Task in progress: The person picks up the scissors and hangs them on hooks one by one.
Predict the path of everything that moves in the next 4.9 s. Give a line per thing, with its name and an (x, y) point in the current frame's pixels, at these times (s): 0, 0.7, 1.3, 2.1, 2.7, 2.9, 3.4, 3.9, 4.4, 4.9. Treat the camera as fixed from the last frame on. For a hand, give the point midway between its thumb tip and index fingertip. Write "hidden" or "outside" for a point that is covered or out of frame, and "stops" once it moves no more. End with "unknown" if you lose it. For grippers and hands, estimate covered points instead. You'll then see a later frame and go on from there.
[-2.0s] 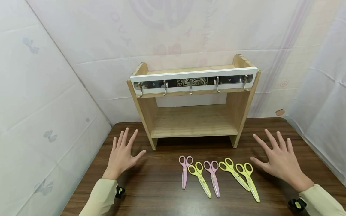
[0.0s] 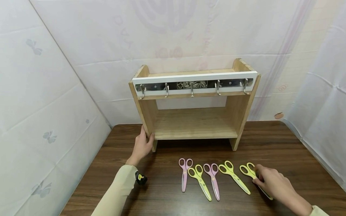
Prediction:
yellow scissors: (254, 176) (252, 174) (252, 161) (252, 135) (251, 114) (252, 108) (248, 103) (246, 106) (243, 106) (239, 105)
right hand: (249, 177) (250, 176) (251, 165) (251, 139) (252, 117) (252, 111) (247, 107) (245, 108) (242, 109) (238, 112)

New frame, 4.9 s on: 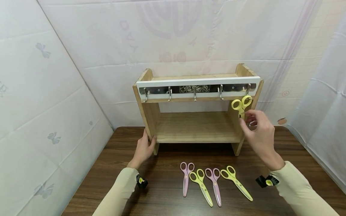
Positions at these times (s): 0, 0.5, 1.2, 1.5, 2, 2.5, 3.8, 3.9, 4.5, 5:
right hand: (241, 116) (239, 119) (240, 119) (241, 119) (246, 123) (244, 144) (234, 186) (234, 186) (236, 184) (237, 183)

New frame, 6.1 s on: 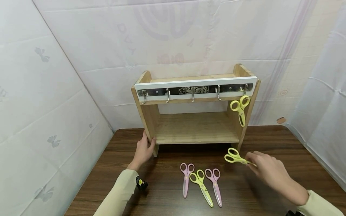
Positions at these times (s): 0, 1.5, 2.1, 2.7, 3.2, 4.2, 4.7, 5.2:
yellow scissors: (239, 159) (223, 113) (219, 112) (218, 112) stops
right hand: (243, 166) (222, 120) (220, 121) (218, 122) (218, 122) (215, 125) (217, 127) (216, 155)

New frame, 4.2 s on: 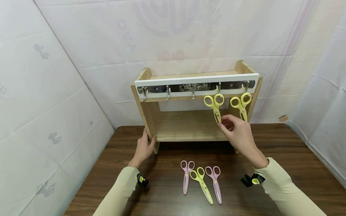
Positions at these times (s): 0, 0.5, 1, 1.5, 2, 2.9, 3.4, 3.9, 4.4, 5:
pink scissors: (215, 182) (215, 182) (215, 182) (215, 182) (215, 182) (217, 179) (221, 178) (221, 178) (222, 175) (222, 174)
right hand: (216, 123) (218, 125) (216, 153) (212, 179) (213, 187) (217, 188) (225, 185) (226, 185) (227, 181) (227, 180)

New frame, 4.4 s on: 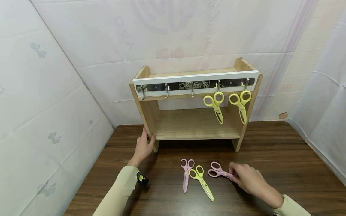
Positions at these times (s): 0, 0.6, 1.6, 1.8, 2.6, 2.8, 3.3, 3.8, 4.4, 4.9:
pink scissors: (222, 173) (222, 172) (209, 137) (202, 129) (193, 107) stops
right hand: (227, 179) (227, 178) (214, 142) (207, 135) (194, 118) (193, 117) (193, 119) (194, 120) (190, 121) (190, 120)

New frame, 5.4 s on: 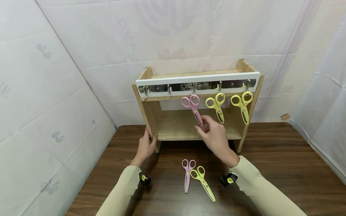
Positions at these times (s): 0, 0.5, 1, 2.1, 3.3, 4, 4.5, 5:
yellow scissors: (203, 181) (203, 181) (203, 181) (207, 180) (210, 175) (209, 160) (190, 130) (175, 113)
right hand: (193, 123) (196, 149) (199, 176) (210, 189) (214, 180) (213, 164) (194, 135) (177, 121)

